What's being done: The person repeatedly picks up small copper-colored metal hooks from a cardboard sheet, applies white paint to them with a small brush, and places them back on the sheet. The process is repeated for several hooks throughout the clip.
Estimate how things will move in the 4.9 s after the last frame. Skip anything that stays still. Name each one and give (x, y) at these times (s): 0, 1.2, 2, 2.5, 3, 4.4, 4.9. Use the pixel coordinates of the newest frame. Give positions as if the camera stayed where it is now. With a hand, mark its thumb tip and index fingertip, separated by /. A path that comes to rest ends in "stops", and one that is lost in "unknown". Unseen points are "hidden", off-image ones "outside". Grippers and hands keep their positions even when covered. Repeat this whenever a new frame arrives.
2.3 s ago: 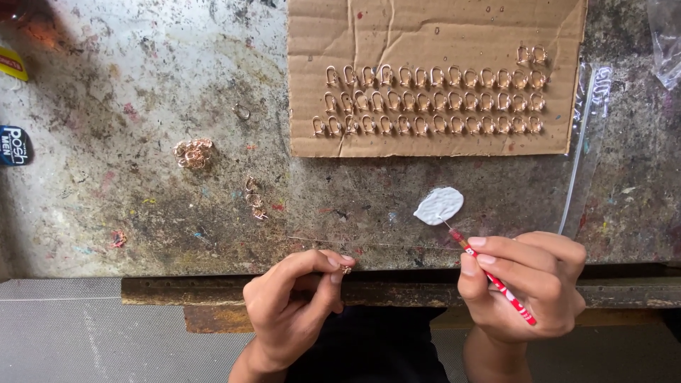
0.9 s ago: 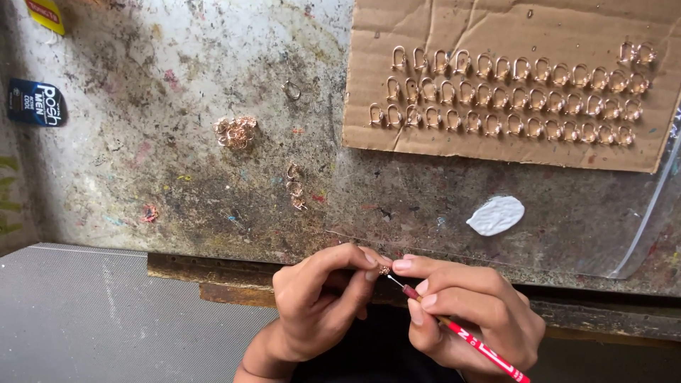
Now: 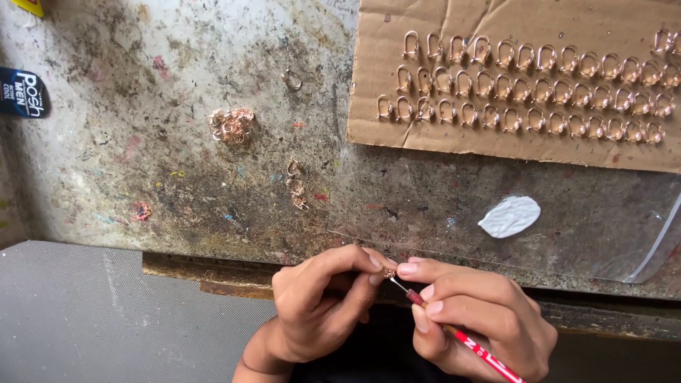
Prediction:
red-handled fine brush: (460, 336) (459, 333) (460, 332) (461, 331) (460, 333) (448, 331) (446, 330)
left hand: (374, 270)/(372, 266) (374, 271)/(372, 265) (375, 272)/(373, 267) (375, 273)/(373, 267) (374, 273)/(372, 266) (372, 277)/(376, 281) (371, 275)/(376, 280)

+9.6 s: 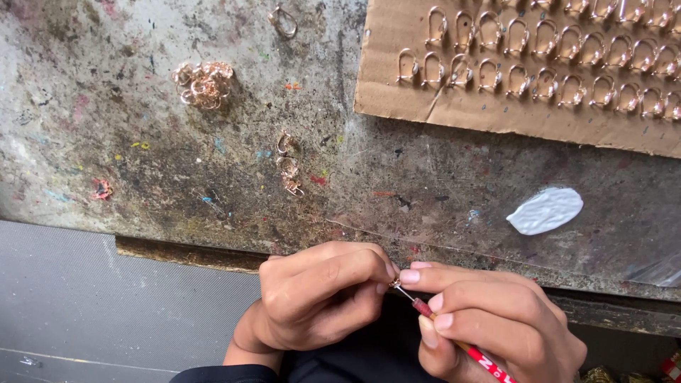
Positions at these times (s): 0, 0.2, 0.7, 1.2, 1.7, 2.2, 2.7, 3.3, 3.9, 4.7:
red-handled fine brush: (459, 342) (458, 341) (460, 343) (462, 342) (458, 341) (457, 342) (549, 359) (641, 330) outside (470, 349)
left hand: (379, 276)/(382, 279) (379, 276)/(382, 279) (381, 276)/(380, 279) (378, 276)/(380, 279) (376, 275)/(382, 278) (378, 275)/(384, 276) (384, 278)/(384, 276) (394, 275)/(393, 276) (388, 277)/(390, 276) (387, 273)/(386, 270)
right hand: (425, 316)/(444, 323) (423, 317)/(442, 321) (425, 318)/(443, 323) (427, 319)/(446, 323) (426, 317)/(442, 324) (426, 320)/(442, 326) (503, 313)/(532, 327) (591, 265)/(601, 277) (515, 361)/(521, 341) (427, 308)/(446, 317)

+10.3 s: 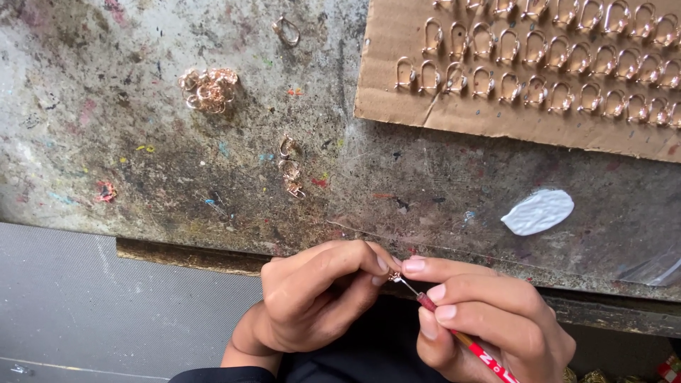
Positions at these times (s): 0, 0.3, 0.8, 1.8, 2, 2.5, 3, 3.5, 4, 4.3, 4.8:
red-handled fine brush: (460, 335) (457, 350) (497, 379) outside outside outside outside outside outside outside outside
small copper metal hook: (395, 277) (394, 278) (393, 295) (417, 341) outside outside outside outside outside outside outside
left hand: (376, 274)/(375, 272) (377, 276)/(377, 270) (373, 294)/(381, 288) (412, 345)/(406, 347) outside outside outside outside outside outside outside
right hand: (425, 311)/(447, 311) (426, 325)/(440, 331) (463, 355)/(493, 357) (508, 362)/(517, 362) (513, 372)/(521, 367) outside outside outside outside outside outside

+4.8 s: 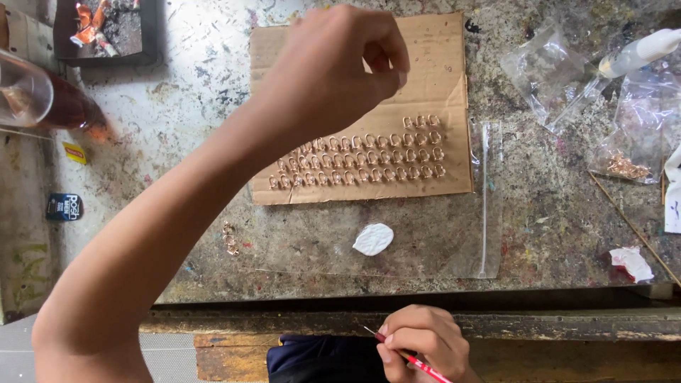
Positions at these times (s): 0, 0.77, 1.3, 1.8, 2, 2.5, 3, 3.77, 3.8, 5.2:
red-handled fine brush: (413, 360) (396, 344) (393, 334) (392, 284) (398, 279) (400, 273) (396, 274) (394, 272) (393, 271) (318, 313)
small copper metal hook: (232, 250) hidden hidden (309, 316) (307, 316) (309, 313) (311, 303) (313, 302) (312, 302) (301, 293)
left hand: (389, 72)/(401, 77) (216, 260)/(211, 252) (238, 327)/(250, 327) (291, 316)/(289, 317) (294, 312)/(289, 313) (296, 305)/(291, 307) (294, 295)/(289, 297) (296, 292)/(289, 293) (296, 292)/(289, 293) (275, 286)/(275, 282)
right hand: (382, 339)/(389, 341) (380, 331)/(393, 333) (373, 319)/(378, 314) (374, 260)/(382, 270) (382, 257)/(391, 267) (384, 254)/(394, 261) (381, 255)/(391, 261) (378, 256)/(390, 262) (378, 255)/(390, 261) (298, 297)/(306, 299)

